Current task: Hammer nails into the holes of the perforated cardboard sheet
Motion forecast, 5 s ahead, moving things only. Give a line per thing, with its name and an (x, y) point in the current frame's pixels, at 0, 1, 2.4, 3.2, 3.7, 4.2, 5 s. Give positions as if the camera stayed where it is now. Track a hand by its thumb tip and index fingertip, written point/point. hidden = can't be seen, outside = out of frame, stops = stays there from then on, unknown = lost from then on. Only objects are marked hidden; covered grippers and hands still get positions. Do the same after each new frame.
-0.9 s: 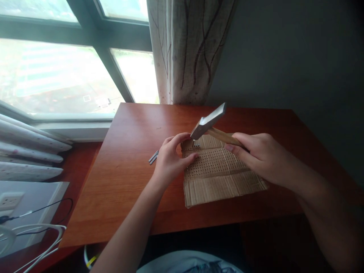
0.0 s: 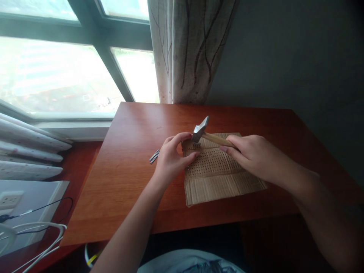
wooden-handled hammer: (217, 140) (291, 114) (314, 129) (312, 131) (312, 131) stops
steel nail: hidden hidden hidden hidden (157, 154) (157, 153) (190, 139)
left hand: (195, 153)/(192, 138) (196, 153)/(193, 137) (154, 149)/(153, 151) (158, 156)/(154, 159) (158, 156)/(155, 158) (158, 155)/(154, 160) (190, 141)/(188, 138)
right hand: (223, 147)/(234, 155) (262, 127)/(270, 137) (290, 121)/(284, 142) (287, 122)/(282, 144) (286, 124)/(282, 144) stops

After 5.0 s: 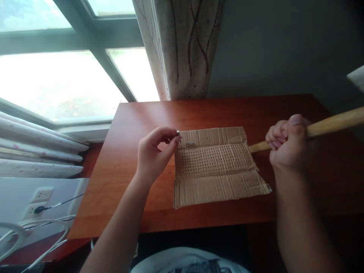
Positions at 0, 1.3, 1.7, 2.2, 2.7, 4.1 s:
wooden-handled hammer: (330, 124) (330, 125) (330, 125) (331, 125) (317, 108) (207, 134)
left hand: (180, 140)/(177, 136) (180, 141)/(180, 139) (181, 142)/(181, 139) (181, 143)/(181, 139) (182, 144)/(183, 141) (181, 146)/(184, 142)
right hand: (290, 117)/(290, 140) (292, 117)/(291, 141) (291, 117)/(291, 142) (290, 118)/(291, 142) (275, 114)/(278, 138) (210, 143)/(225, 153)

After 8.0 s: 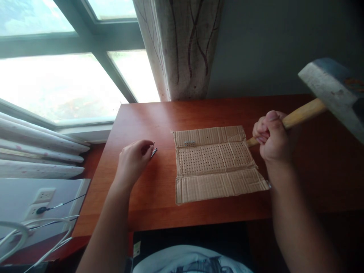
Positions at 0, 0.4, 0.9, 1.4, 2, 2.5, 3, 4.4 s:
wooden-handled hammer: (309, 109) (314, 111) (315, 111) (313, 113) (226, 132) (203, 131) (206, 129) (203, 134)
steel nail: (153, 146) (173, 138) (181, 138) (181, 139) (182, 140) (182, 142) (182, 142) hidden
left hand: (153, 148)/(153, 148) (176, 140)/(172, 137) (180, 141)/(180, 138) (180, 141)/(180, 139) (180, 142)/(181, 140) (179, 143)/(182, 141) (179, 142)/(181, 142) (183, 148)/(179, 131)
right hand: (267, 112)/(269, 134) (270, 112)/(271, 133) (272, 113)/(271, 134) (271, 114)/(271, 136) (218, 139)/(230, 145) (208, 139)/(221, 147) (208, 140)/(221, 147) (208, 141)/(218, 148)

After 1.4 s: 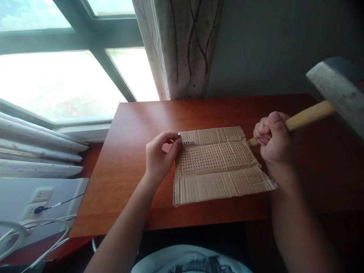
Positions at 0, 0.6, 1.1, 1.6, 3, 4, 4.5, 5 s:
wooden-handled hammer: (315, 112) (226, 132) (202, 130) (205, 129) (202, 133) (328, 108) (322, 104) (322, 106)
left hand: (179, 141)/(179, 138) (179, 142)/(180, 140) (178, 143)/(181, 140) (178, 142)/(180, 142) (182, 148)/(178, 131) (183, 147)/(179, 132) (178, 143)/(174, 130) (153, 152)/(152, 153)
right hand: (272, 114)/(271, 136) (218, 139)/(230, 145) (207, 139)/(221, 147) (207, 140)/(221, 147) (207, 141)/(218, 148) (279, 103)/(277, 123) (273, 107)/(276, 123) (273, 109)/(276, 124)

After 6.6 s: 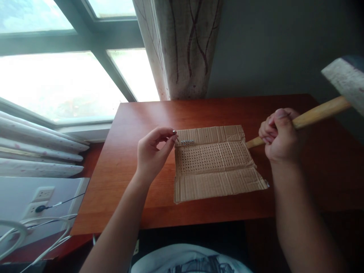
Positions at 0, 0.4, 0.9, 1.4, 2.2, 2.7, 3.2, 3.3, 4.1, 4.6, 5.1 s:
wooden-handled hammer: (322, 111) (324, 111) (325, 111) (325, 112) (323, 112) (324, 113) (313, 112) (308, 111) (212, 125) (205, 123) (205, 126)
left hand: (177, 139)/(173, 134) (177, 139)/(175, 136) (177, 139)/(176, 136) (176, 140)/(175, 137) (177, 141)/(176, 138) (178, 141)/(177, 138) (178, 142)/(177, 139) (178, 142)/(177, 139) stops
right hand: (275, 112)/(276, 126) (276, 112)/(276, 127) (276, 113)/(276, 126) (276, 113)/(276, 127) (275, 114)/(275, 127) (275, 114)/(275, 128) (266, 114)/(270, 130) (263, 114)/(267, 130) (216, 136)/(229, 145) (210, 133)/(219, 140) (210, 135)/(218, 141)

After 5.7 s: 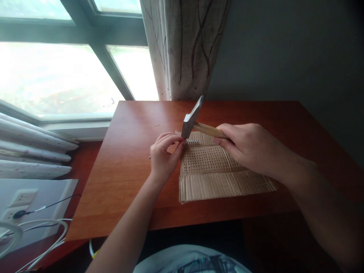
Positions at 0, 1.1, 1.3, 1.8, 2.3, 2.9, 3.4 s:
left hand: (183, 142)/(185, 141) (189, 148)/(185, 136) (188, 148)/(186, 136) (193, 151)/(189, 132) stops

